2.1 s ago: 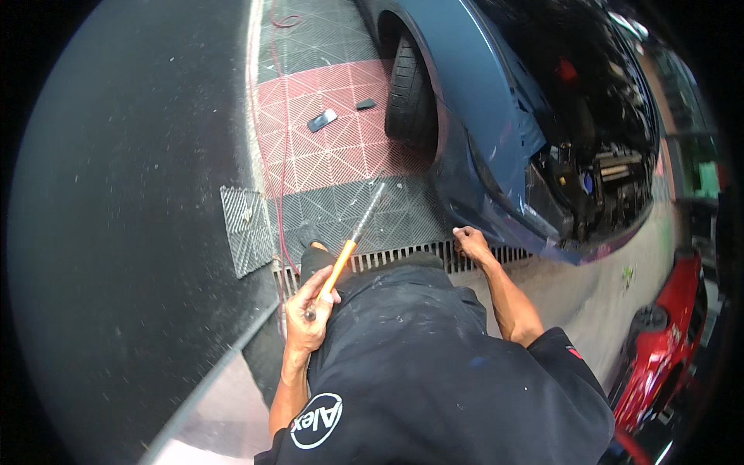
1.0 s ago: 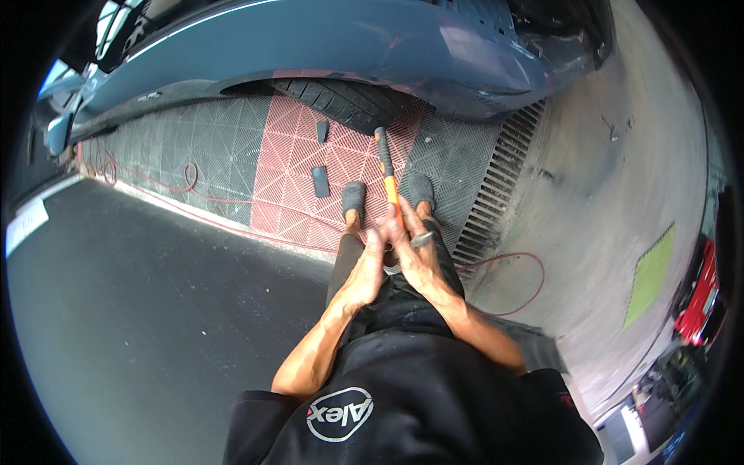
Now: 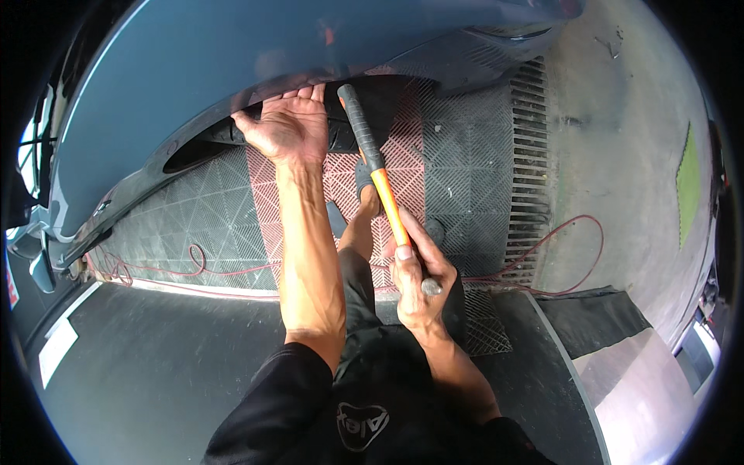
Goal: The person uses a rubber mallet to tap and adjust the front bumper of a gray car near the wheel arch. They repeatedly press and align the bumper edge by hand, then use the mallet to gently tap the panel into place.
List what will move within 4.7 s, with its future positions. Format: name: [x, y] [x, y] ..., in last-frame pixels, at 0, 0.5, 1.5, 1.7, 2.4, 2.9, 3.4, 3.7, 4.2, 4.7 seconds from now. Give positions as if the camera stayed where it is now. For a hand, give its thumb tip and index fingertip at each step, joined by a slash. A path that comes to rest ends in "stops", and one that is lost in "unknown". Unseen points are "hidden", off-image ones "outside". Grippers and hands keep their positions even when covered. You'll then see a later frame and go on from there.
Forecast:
hammer with orange and black handle: [385, 189] [376, 185] [378, 182] [378, 180] [379, 180] [369, 182] [367, 193] stops
left hand: [227, 108]/[270, 56] [230, 100]/[280, 45] [226, 108]/[276, 46] [230, 104]/[280, 48] [229, 64]/[256, 22] [231, 69]/[252, 29] [254, 66]/[265, 37] [245, 73]/[268, 38] [246, 85]/[263, 54] [241, 97]/[255, 67]
right hand: [400, 249]/[402, 215] [394, 247]/[396, 208] [394, 245]/[395, 203] [394, 245]/[399, 205] [394, 245]/[399, 206] [381, 250]/[389, 213] [373, 268]/[361, 255] [383, 256]/[377, 260] [375, 260]/[372, 257] [375, 261]/[372, 257]

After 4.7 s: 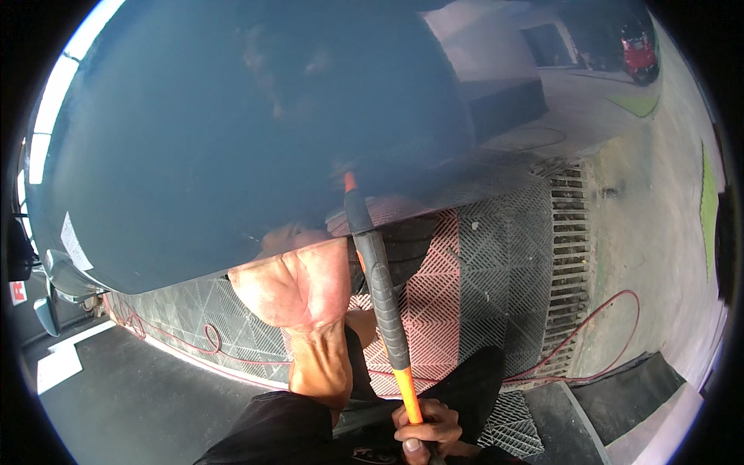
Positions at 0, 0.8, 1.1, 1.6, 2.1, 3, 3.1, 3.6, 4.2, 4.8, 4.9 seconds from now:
hammer with orange and black handle: [401, 365] [410, 361] [426, 373] [509, 410] [651, 392] [697, 269] [695, 268] [705, 193] [702, 187] [693, 238] [682, 279]
left hand: [233, 234]/[248, 193] [233, 233]/[247, 202] [226, 254]/[232, 213] [302, 260]/[348, 187] [349, 219]/[366, 226] [670, 271]/[647, 231] [676, 265]/[656, 227] [700, 188]/[690, 185] [704, 188]/[694, 188] [712, 264]/[695, 246] [706, 298]/[685, 272]
right hand: [407, 443]/[403, 437] [416, 441]/[409, 437] [426, 447]/[420, 436] [499, 458]/[496, 456] [643, 424]/[635, 426] [714, 280]/[703, 263] [715, 268]/[703, 251] unknown

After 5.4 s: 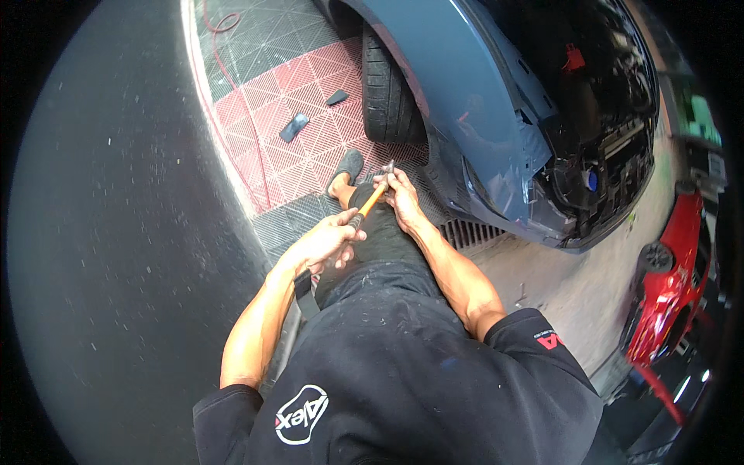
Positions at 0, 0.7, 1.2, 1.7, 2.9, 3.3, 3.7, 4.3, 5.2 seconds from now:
hammer with orange and black handle: [367, 206] [364, 125] [370, 115] [365, 111] [364, 108] [365, 108] [366, 111] [359, 116] [357, 117]
left hand: [354, 239]/[353, 213] [345, 132]/[351, 122] [350, 128]/[359, 111] [342, 123]/[355, 107] [342, 120]/[355, 104] [341, 120]/[354, 105] [338, 125]/[353, 105] [323, 134]/[347, 110] [313, 141]/[346, 115]
right hand: [391, 174]/[383, 170] [395, 119]/[401, 116] [414, 106]/[422, 102] [419, 104]/[414, 99] [451, 135]/[442, 106] [469, 138]/[468, 113] [447, 151]/[454, 135] [454, 145]/[464, 138] [445, 147]/[462, 143]

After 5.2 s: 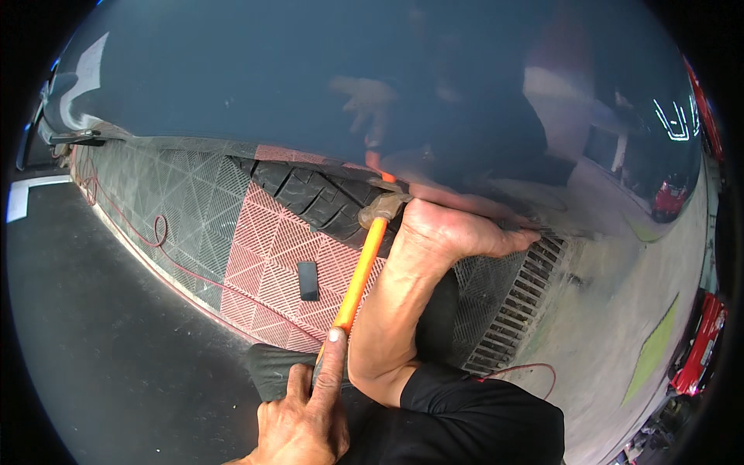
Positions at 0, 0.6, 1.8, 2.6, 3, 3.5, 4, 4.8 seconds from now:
hammer with orange and black handle: [350, 306] [357, 305] [354, 307] [348, 306] [349, 298] [354, 304] [320, 413] [439, 439]
left hand: [328, 407]/[331, 333] [337, 402]/[336, 336] [339, 403]/[345, 335] [338, 401]/[340, 338] [322, 405]/[314, 332] [334, 366]/[340, 306] [318, 454]/[317, 421] outside/[438, 440]
right hand: [542, 236]/[539, 177] [550, 242]/[541, 187] [563, 244]/[554, 180] [551, 260]/[546, 184] [542, 223]/[533, 156] [449, 200]/[425, 165] [425, 192]/[410, 166] [510, 210]/[451, 191]

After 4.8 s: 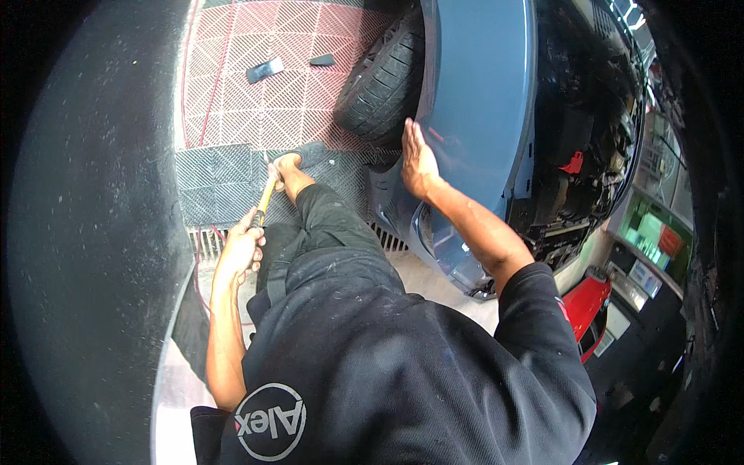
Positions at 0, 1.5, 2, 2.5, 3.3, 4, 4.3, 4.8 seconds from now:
hammer with orange and black handle: [263, 203] [348, 324] [311, 294] [257, 269] [249, 72] [285, 123] [284, 135] [308, 141]
left hand: [259, 233]/[252, 209] [359, 331]/[341, 318] [327, 306]/[311, 292] [270, 283]/[257, 270] [232, 92]/[235, 79] [255, 126]/[280, 117] [263, 131]/[272, 129] [377, 109]/[384, 110]
right hand: [408, 165]/[405, 135] [426, 254]/[428, 230] [406, 162]/[410, 126] [405, 193]/[409, 155] [347, 154]/[349, 158] [324, 145]/[325, 147] [380, 162]/[380, 156] [404, 173]/[418, 152]

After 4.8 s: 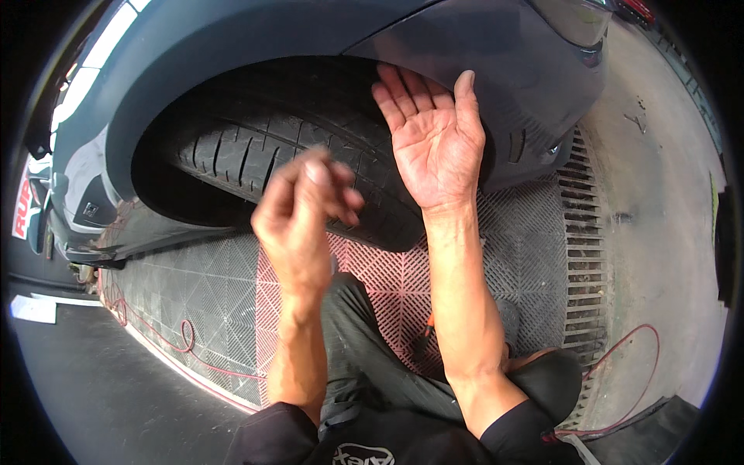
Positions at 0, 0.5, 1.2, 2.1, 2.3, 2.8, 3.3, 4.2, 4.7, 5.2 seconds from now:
left hand: [326, 165]/[336, 152] [321, 53]/[332, 57] [341, 61]/[341, 56] [347, 58]/[335, 47] [334, 68]/[329, 58] [326, 61]/[332, 57] [321, 62]/[326, 58] [328, 61]/[338, 58] [257, 61]/[286, 55] [319, 55]/[326, 64]
right hand: [478, 76]/[419, 61] [465, 65]/[402, 56] [467, 68]/[405, 73] [459, 68]/[404, 83] [455, 69]/[408, 89] [456, 68]/[411, 87] [453, 69]/[407, 87] [452, 74]/[409, 86] [446, 76]/[405, 90] [448, 81]/[386, 92]

